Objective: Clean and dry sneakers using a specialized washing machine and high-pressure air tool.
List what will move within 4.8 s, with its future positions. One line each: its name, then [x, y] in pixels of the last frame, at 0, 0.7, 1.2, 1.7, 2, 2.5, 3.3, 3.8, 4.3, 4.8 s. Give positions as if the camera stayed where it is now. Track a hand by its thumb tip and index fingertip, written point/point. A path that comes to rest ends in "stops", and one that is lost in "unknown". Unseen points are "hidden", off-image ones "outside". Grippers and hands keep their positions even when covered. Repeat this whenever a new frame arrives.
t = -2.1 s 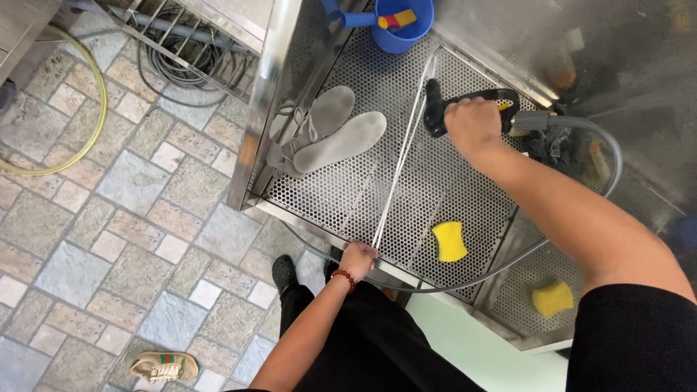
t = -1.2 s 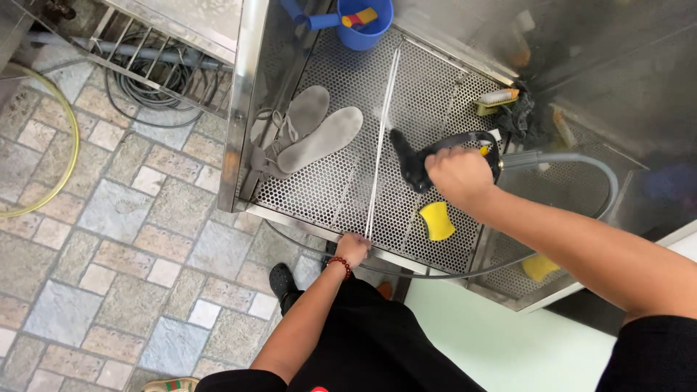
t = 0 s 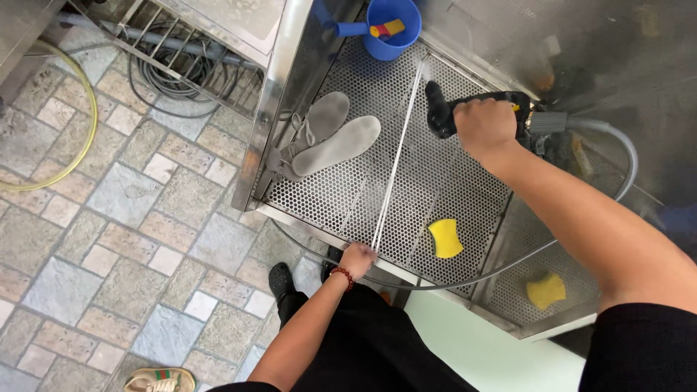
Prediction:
black spray gun with gray hose: [462, 107] [455, 178] [457, 213] [462, 205] [453, 195] [441, 195] [438, 221] [437, 229] [437, 244] [449, 205]
white shoelace: [399, 155] [404, 145] [402, 131] [412, 133] [407, 133] [406, 135] [399, 137] stops
left hand: [375, 254]/[373, 261] [379, 242]/[379, 249] [377, 229]/[377, 236] [378, 230]/[378, 238] [375, 230]/[378, 238] [374, 233]/[374, 240] [370, 230]/[371, 238] [370, 230]/[369, 238] [365, 233]/[367, 240] [367, 235]/[367, 243]
right hand: [468, 122]/[471, 119] [461, 195]/[464, 194] [463, 230]/[467, 229] [465, 227]/[467, 226] [458, 216]/[460, 212] [444, 213]/[448, 212] [446, 240]/[449, 241] [445, 254]/[448, 253] [447, 266]/[449, 265] [451, 226]/[456, 226]

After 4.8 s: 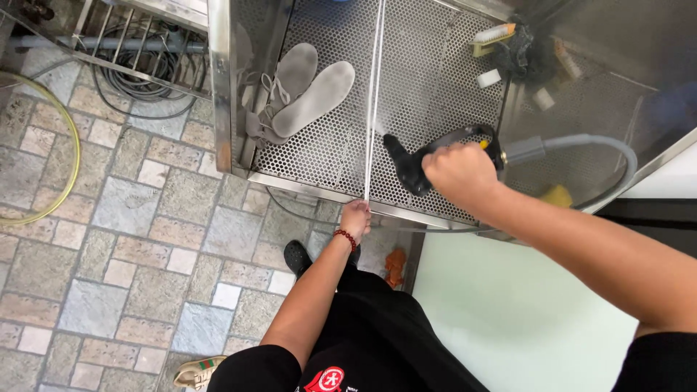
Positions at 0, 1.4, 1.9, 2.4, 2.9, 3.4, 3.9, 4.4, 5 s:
black spray gun with gray hose: [432, 151] [436, 152] [419, 151] [414, 148] [411, 132] [412, 34] [396, 42] [397, 13] [409, 32]
white shoelace: [374, 96] [360, 78] [361, 81] [368, 79] [371, 81] [367, 77] [356, 64] [352, 69] [359, 71]
left hand: [366, 202]/[367, 210] [359, 180]/[357, 154] [370, 193]/[362, 164] [375, 194]/[369, 166] [376, 193]/[369, 165] [372, 192]/[366, 164] [365, 184]/[357, 154] stops
right hand: [439, 172]/[444, 171] [453, 175]/[447, 165] [432, 170]/[433, 168] [422, 164]/[427, 164] [418, 150]/[423, 150] [418, 53]/[421, 53] [404, 53]/[408, 49] [406, 36]/[408, 33] [420, 50]/[421, 46]

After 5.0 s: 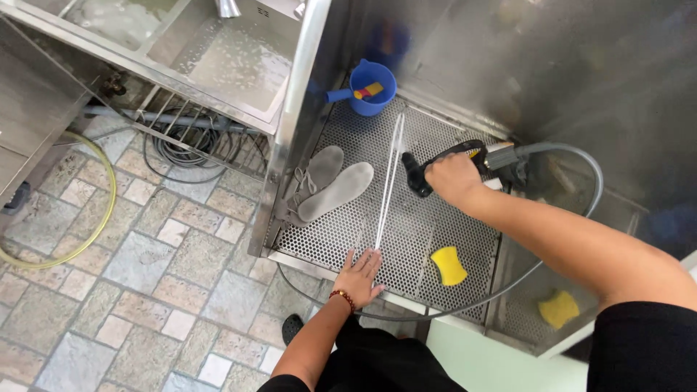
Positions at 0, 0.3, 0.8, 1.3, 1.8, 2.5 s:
black spray gun with gray hose: [433, 162] [439, 202] [457, 257] [456, 261] [453, 252] [454, 238]
left hand: [382, 286]/[380, 257] [386, 285]/[385, 256] [390, 292]/[391, 262] [384, 292]/[391, 268] [384, 297]/[387, 269] [376, 297]/[384, 272]
right hand: [442, 177]/[443, 174] [445, 224]/[447, 220] [463, 280]/[466, 277] [467, 286]/[473, 287] [461, 277]/[466, 277] [465, 262]/[466, 257]

